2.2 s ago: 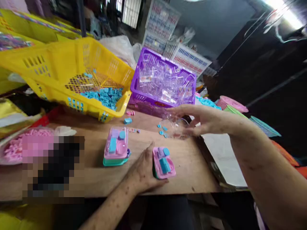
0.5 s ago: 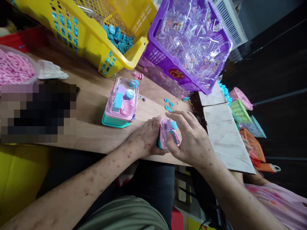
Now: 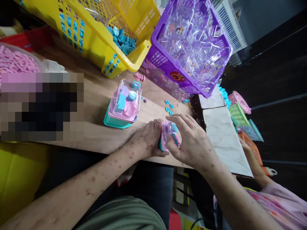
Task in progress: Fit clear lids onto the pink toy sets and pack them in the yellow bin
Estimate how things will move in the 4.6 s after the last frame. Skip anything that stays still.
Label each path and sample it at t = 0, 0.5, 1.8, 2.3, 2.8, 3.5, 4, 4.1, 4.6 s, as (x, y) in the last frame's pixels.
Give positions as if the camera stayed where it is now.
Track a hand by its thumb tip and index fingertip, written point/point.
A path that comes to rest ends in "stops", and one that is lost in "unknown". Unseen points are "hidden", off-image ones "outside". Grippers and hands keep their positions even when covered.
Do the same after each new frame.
pink and teal toy set: (169, 136) (169, 136) (138, 113) stops
clear plastic lid: (171, 134) (173, 135) (141, 107) stops
clear plastic lid: hidden hidden hidden hidden (183, 15) (210, 67) (184, 132) (183, 132) (177, 135)
left hand: (164, 151)/(166, 126) (165, 153)/(167, 122) (163, 152)/(163, 120) unknown
right hand: (168, 134)/(163, 121) (171, 134)/(169, 120) (202, 81)/(197, 78) (175, 13)/(180, 9) (177, 27)/outside (207, 81)/(208, 49) (183, 129)/(183, 118) (187, 130)/(186, 118) (185, 131)/(178, 118)

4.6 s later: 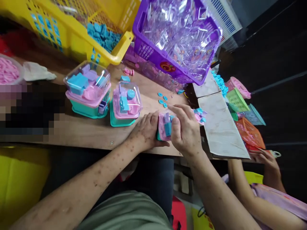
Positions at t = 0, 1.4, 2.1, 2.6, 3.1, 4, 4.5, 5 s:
pink and teal toy set: (166, 127) (166, 126) (145, 103) stops
pink and teal toy set: (200, 116) (200, 116) (200, 120) (170, 128) (173, 125) (177, 130) (172, 129) (171, 127)
clear plastic lid: (167, 124) (167, 124) (147, 98) stops
clear plastic lid: hidden hidden hidden hidden outside (178, 124) (173, 127) (173, 126)
left hand: (167, 143)/(162, 112) (165, 142)/(159, 112) (160, 168)/(159, 153) (153, 131)/(159, 117) (163, 137)/(164, 115) (169, 146)/(167, 115) (168, 146)/(168, 115) (166, 144)/(167, 117)
right hand: (172, 118)/(165, 106) (171, 121)/(170, 109) (192, 109)/(194, 110) (182, 46)/(177, 40) outside (175, 121)/(173, 112) (174, 124)/(168, 110) (174, 126)/(167, 112)

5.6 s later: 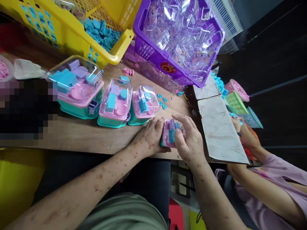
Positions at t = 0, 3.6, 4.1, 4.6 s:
pink and teal toy set: (144, 105) (144, 105) (144, 105) (113, 106)
pink and teal toy set: (172, 134) hidden (135, 116) (145, 111)
clear plastic lid: (146, 100) (146, 100) (146, 100) (115, 95)
clear plastic lid: (174, 131) hidden (140, 105) (148, 105)

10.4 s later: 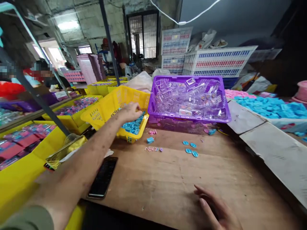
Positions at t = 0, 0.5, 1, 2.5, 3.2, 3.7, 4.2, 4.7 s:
handful of small blue plastic pieces: (134, 121) (131, 117) (128, 113) (172, 172) stops
small blue plastic block: hidden hidden hidden (166, 175) (209, 179) (231, 180) hidden hidden
right hand: (197, 198)/(193, 188) (199, 204)/(191, 188) (202, 196)/(191, 189) (182, 195)/(178, 184) (203, 181)/(199, 165) (224, 185)/(224, 184) unknown

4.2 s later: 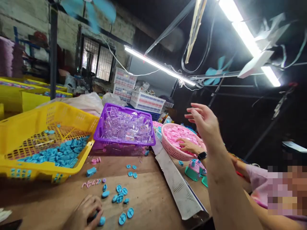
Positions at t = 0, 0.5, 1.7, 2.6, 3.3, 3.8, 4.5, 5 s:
left hand: (102, 209)/(100, 216) (104, 218)/(107, 200) (110, 208)/(113, 199) (116, 194)/(118, 190) (112, 204)/(111, 207) (112, 204)/(107, 210) (110, 206)/(105, 212) (112, 205)/(109, 208)
right hand: (192, 111)/(188, 107) outside/(134, 221) (123, 207)/(118, 204) (133, 205)/(130, 202) (124, 211)/(121, 209) (122, 213)/(119, 213) (122, 216)/(122, 220) (122, 216)/(122, 219)

